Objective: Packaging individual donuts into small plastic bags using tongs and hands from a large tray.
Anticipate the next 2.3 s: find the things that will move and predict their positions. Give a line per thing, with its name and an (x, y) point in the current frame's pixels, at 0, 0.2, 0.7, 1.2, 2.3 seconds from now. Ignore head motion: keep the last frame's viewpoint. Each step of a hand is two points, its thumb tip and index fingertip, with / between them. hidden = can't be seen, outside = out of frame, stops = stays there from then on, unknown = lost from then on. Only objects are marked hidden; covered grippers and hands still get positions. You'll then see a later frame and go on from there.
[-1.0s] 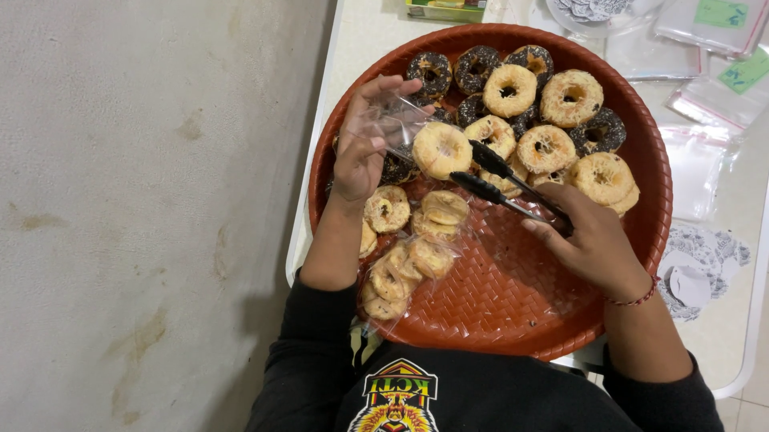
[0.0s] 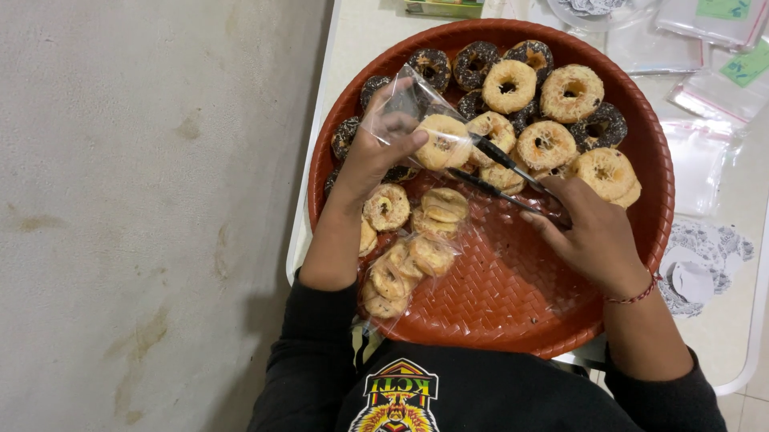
left hand: (425, 136)/(409, 81) (426, 137)/(406, 81) (422, 137)/(402, 83) (429, 140)/(418, 91) (428, 137)/(420, 101)
right hand: (528, 219)/(541, 177) (525, 220)/(542, 178) (535, 219)/(530, 192) (536, 222)/(528, 202) (530, 222)/(538, 186)

